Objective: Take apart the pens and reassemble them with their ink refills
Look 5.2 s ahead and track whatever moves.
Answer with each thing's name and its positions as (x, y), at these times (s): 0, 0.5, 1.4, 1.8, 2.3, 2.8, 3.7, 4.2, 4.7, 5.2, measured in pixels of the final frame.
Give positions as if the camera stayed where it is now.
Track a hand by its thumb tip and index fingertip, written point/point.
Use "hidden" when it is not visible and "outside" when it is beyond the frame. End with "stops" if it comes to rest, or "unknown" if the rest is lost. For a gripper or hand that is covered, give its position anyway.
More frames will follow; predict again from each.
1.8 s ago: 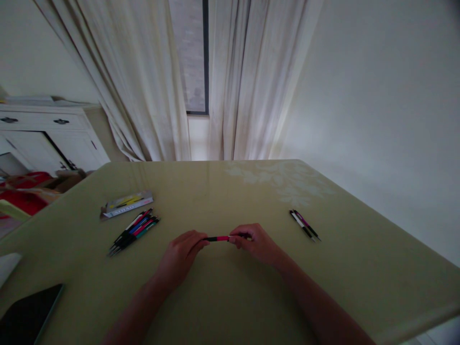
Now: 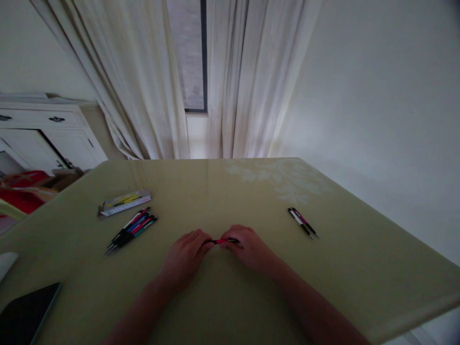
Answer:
pink pen barrel: (225, 241) (224, 242) (224, 242) (225, 243) (224, 242) (229, 235) (258, 215) (259, 223) (252, 221) (252, 221)
black pen grip section: (211, 241) (212, 243) (208, 244) (208, 243) (206, 241) (204, 240) (200, 238) (201, 240) (206, 244) (203, 241)
right hand: (221, 243)/(219, 244) (220, 242)/(218, 243) (218, 245)/(217, 243) (217, 246)/(217, 242) (216, 245)/(217, 241) (220, 238)/(222, 235) (251, 212)/(249, 211) (249, 216)/(252, 214) (240, 217)/(241, 214) (230, 232)/(230, 237)

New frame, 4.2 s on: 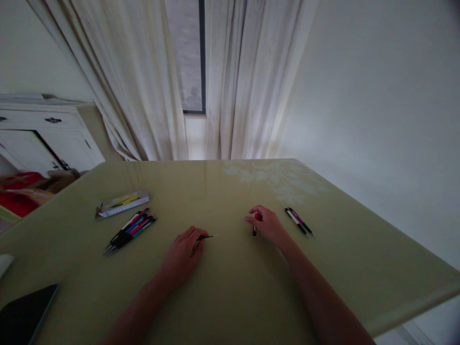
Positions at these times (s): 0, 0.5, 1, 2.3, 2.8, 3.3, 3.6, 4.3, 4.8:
black pen grip section: (198, 241) (204, 244) (201, 241) (200, 244) (202, 248) (204, 251) (204, 251) (203, 240) (212, 238)
thin ink refill: (208, 237) (213, 242) (219, 237) (218, 233) (217, 231) (217, 234) stops
left hand: (203, 240)/(208, 239) (211, 244)/(212, 245) (209, 241)/(210, 242) (208, 242)/(208, 244) (212, 250)/(208, 257) (214, 251)/(213, 242) (214, 250)/(213, 240) (204, 246)/(215, 232) (214, 245)/(218, 230)
right hand: (246, 217)/(249, 215) (238, 218)/(239, 215) (228, 233)/(227, 237) (220, 244)/(220, 237) (215, 254)/(214, 254) (224, 236)/(224, 240) (228, 231)/(226, 232) (223, 235)/(221, 233) (223, 234)/(222, 234)

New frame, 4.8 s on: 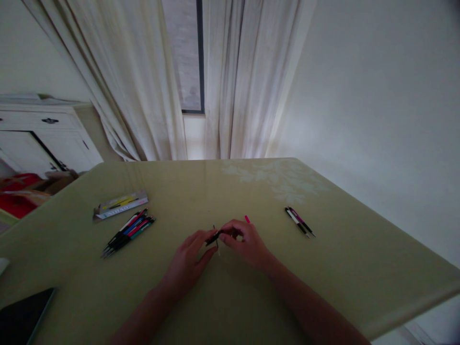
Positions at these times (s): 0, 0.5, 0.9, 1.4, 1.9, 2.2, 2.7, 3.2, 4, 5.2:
black pen grip section: (212, 239) (237, 226) (238, 231) (238, 226) stops
thin ink refill: (216, 240) (216, 240) (216, 240) (216, 240) (216, 240) (216, 240) (213, 251) (201, 247) hidden (203, 250)
small pen spring: (227, 232) (228, 232) (228, 232) (228, 232) (228, 232) (228, 232) (227, 233) (216, 238) (222, 233) (217, 246)
left hand: (213, 246)/(217, 231) (216, 255)/(225, 246) (215, 254)/(223, 246) (207, 243)/(210, 246) (168, 222)/(175, 217) (188, 240)/(205, 224) (208, 248)/(213, 253) (194, 226)/(196, 226) (222, 265)/(220, 271) (215, 249)/(217, 248)
right hand: (223, 234)/(222, 234) (241, 229)/(235, 226) (245, 231)/(239, 233) (256, 214)/(252, 213) (259, 206)/(259, 206) (244, 215)/(245, 220) (228, 232)/(227, 234) (219, 240)/(219, 239) (226, 235)/(225, 235) (218, 248)/(218, 248)

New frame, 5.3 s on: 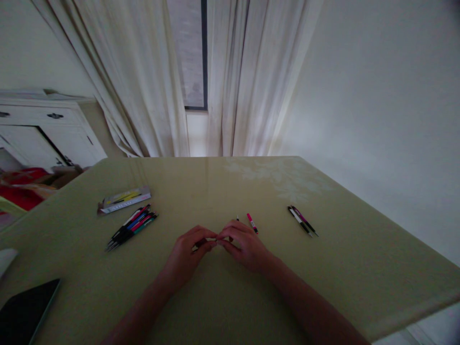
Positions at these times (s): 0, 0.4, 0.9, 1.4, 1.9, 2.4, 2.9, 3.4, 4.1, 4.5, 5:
pink pen barrel: (252, 222) (252, 222) (252, 222) (252, 222) (252, 222) (252, 222) (252, 222) (252, 217) (231, 229) (225, 241) (227, 236)
black pen grip section: (238, 219) (239, 225) (231, 225) (223, 232) (222, 232) (217, 234) (215, 241) (201, 246) (197, 243) (204, 247) (209, 237)
thin ink refill: (207, 241) (201, 236) (203, 238) (204, 245) (203, 242) (201, 239) (201, 235) (207, 227) (209, 235) (214, 243) hidden
left hand: (215, 242)/(218, 240) (210, 235)/(214, 232) (212, 236)/(214, 238) (215, 240)/(219, 241) (213, 238)/(218, 239) (211, 236)/(213, 238) (211, 236)/(208, 227) (209, 229)/(211, 229) (213, 236)/(212, 239) (218, 245)/(213, 240) (213, 237)/(211, 229)
right hand: (219, 243)/(218, 242) (232, 226)/(231, 221) (233, 229)/(231, 221) (224, 229)/(227, 226) (223, 230)/(230, 227) (223, 233)/(225, 231) (219, 246)/(221, 245) (244, 217)/(245, 216) (225, 233)/(225, 232) (219, 244)/(218, 242) (220, 240)/(220, 238)

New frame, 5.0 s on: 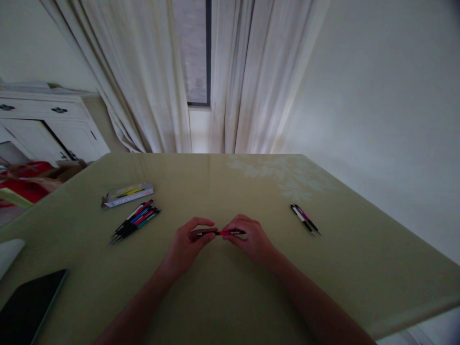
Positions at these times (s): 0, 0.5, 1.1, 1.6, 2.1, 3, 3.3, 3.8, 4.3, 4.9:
left hand: (216, 233)/(213, 225) (219, 236)/(215, 228) (215, 232)/(214, 226) (215, 234)/(213, 228) (216, 234)/(215, 229) (213, 231)/(212, 228) (213, 233)/(213, 227) (214, 233)/(213, 227) (208, 226)/(211, 227) (211, 230)/(212, 232)

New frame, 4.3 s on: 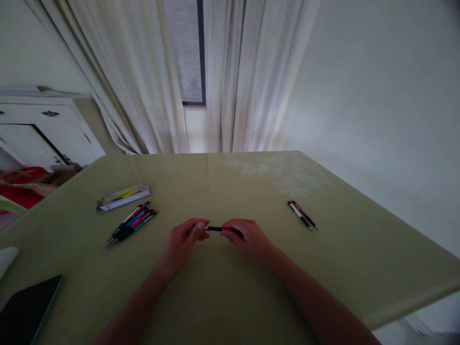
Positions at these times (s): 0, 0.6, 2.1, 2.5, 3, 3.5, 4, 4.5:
pink pen barrel: (231, 231) (231, 232) (234, 216) (235, 218) (235, 218) (234, 219) (244, 207) (267, 208)
black pen grip section: (214, 228) (214, 231) (215, 226) (216, 227) (216, 227) (216, 228) (230, 220) (263, 221)
teal and black pen: (138, 225) (138, 225) (138, 225) (138, 225) (138, 225) (138, 225) (138, 225) (149, 219)
left hand: (206, 225)/(209, 226) (208, 229)/(210, 232) (210, 233)/(211, 229) (211, 233)/(212, 229) (210, 233)/(211, 229) (211, 234)/(211, 230) (211, 232)/(213, 230) (151, 220)/(147, 214)
right hand: (221, 232)/(221, 235) (220, 234)/(220, 237) (247, 207)/(237, 211) (250, 210)/(243, 214) (251, 208)/(245, 213) (249, 209)/(245, 215) (248, 202)/(245, 201) (304, 189)/(302, 197)

